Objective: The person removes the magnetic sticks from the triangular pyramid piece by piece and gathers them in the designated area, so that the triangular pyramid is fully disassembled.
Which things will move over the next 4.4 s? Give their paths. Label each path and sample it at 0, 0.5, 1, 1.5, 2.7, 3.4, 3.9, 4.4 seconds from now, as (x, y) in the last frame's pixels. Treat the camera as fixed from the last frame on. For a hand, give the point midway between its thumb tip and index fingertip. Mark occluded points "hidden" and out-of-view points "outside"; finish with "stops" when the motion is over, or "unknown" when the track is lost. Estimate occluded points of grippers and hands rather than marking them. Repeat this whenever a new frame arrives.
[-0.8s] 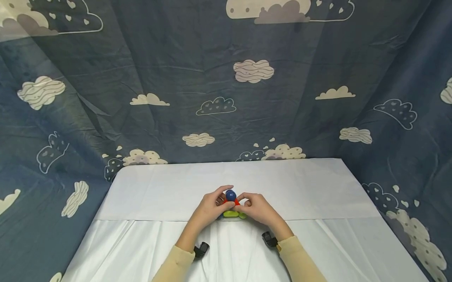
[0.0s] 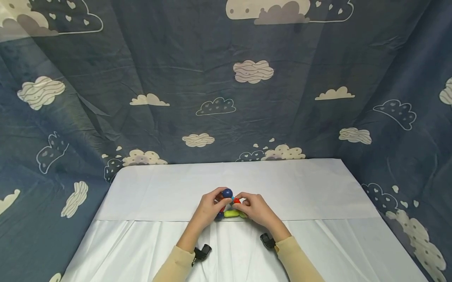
magnetic stick and ball structure: (231, 210) (230, 204) (229, 202) (230, 204) (247, 215) (252, 223) stops
dark blue magnetic ball: (227, 193) (217, 188) (206, 190) (204, 194) (225, 205) (228, 212) stops
red magnetic stick: (222, 208) (218, 203) (212, 202) (211, 204) (234, 214) (239, 220) stops
red magnetic stick: hidden (224, 191) (215, 191) (215, 193) (237, 203) (240, 208) stops
dark blue magnetic ball: hidden (227, 191) (225, 191) (226, 191) (248, 200) (250, 205) stops
light blue magnetic stick: hidden (224, 201) (222, 201) (223, 202) (246, 212) (249, 220) stops
left hand: (238, 194) (227, 187) (215, 188) (212, 192) (234, 203) (242, 215) stops
right hand: (239, 203) (246, 199) (255, 202) (261, 212) (250, 197) (246, 207) stops

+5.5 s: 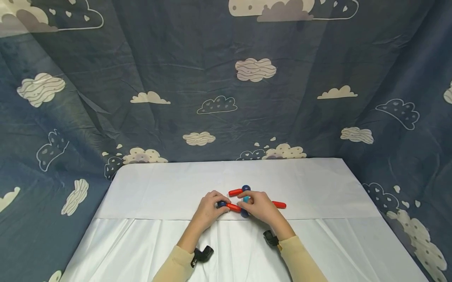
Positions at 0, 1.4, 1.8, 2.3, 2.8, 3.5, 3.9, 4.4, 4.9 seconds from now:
dark blue magnetic ball: (222, 204) (218, 201) (214, 193) (204, 186) (182, 176) stops
left hand: (237, 204) (230, 199) (225, 191) (212, 184) (190, 174) (188, 173) (188, 173) (200, 176) (236, 200)

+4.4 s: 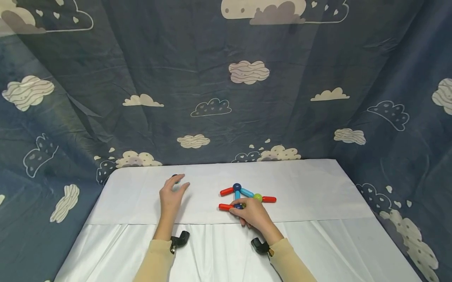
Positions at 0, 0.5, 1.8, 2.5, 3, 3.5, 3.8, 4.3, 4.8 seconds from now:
red magnetic stick: (225, 207) (224, 205) (224, 203) (206, 185) (204, 178) stops
red magnetic stick: (227, 191) (227, 190) (235, 184) (235, 184) (234, 184) (235, 184) (235, 184) (232, 186) (221, 194)
dark blue magnetic ball: (237, 187) (237, 186) (245, 182) (245, 182) (246, 183) (245, 183) (246, 183) (243, 183) (232, 190)
left hand: (195, 178) (232, 202) (231, 201) (211, 184) (208, 178) (208, 178) (208, 178) (219, 187) (225, 193)

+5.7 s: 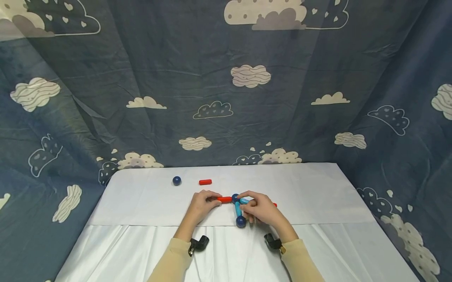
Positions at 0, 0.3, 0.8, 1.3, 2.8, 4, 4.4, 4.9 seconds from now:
magnetic stick and ball structure: (242, 210) (247, 215) (247, 219) stops
red magnetic stick: (225, 200) (227, 202) (228, 204) (228, 205) (220, 195) (205, 186) stops
left hand: (228, 198) (230, 201) (231, 203) (231, 203) (223, 194) (208, 185) (208, 186) (215, 188)
right hand: (245, 201) (250, 193) (246, 201) stops

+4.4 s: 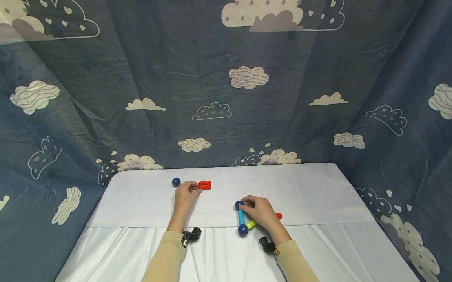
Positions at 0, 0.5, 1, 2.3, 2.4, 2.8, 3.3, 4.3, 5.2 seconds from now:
magnetic stick and ball structure: (246, 220) (246, 220) (245, 223) (246, 223) (246, 222) (247, 220) (250, 217) (250, 212) (267, 203)
dark blue magnetic ball: (239, 205) (239, 206) (235, 207) (231, 208) (231, 207) (229, 204) (226, 202) stops
light blue magnetic stick: (241, 218) (241, 218) (238, 220) (236, 220) (236, 219) (236, 214) (235, 211) (231, 206) (234, 204)
left hand: (207, 187) (214, 189) (238, 204) (239, 206) (239, 205) (236, 203) (235, 201) (229, 197) (231, 199)
right hand: (247, 203) (247, 204) (244, 205) (248, 205) (249, 204) (256, 201) (261, 199) (244, 202) (246, 204)

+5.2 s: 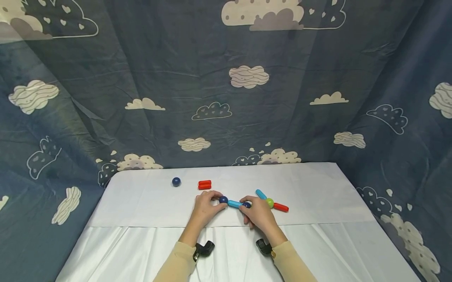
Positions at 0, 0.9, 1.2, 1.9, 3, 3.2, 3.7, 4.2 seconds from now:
dark blue magnetic ball: (223, 201) (227, 205) (228, 204) (227, 199) (169, 179) stops
left hand: (232, 199) (236, 203) (236, 203) (235, 197) (177, 178) stops

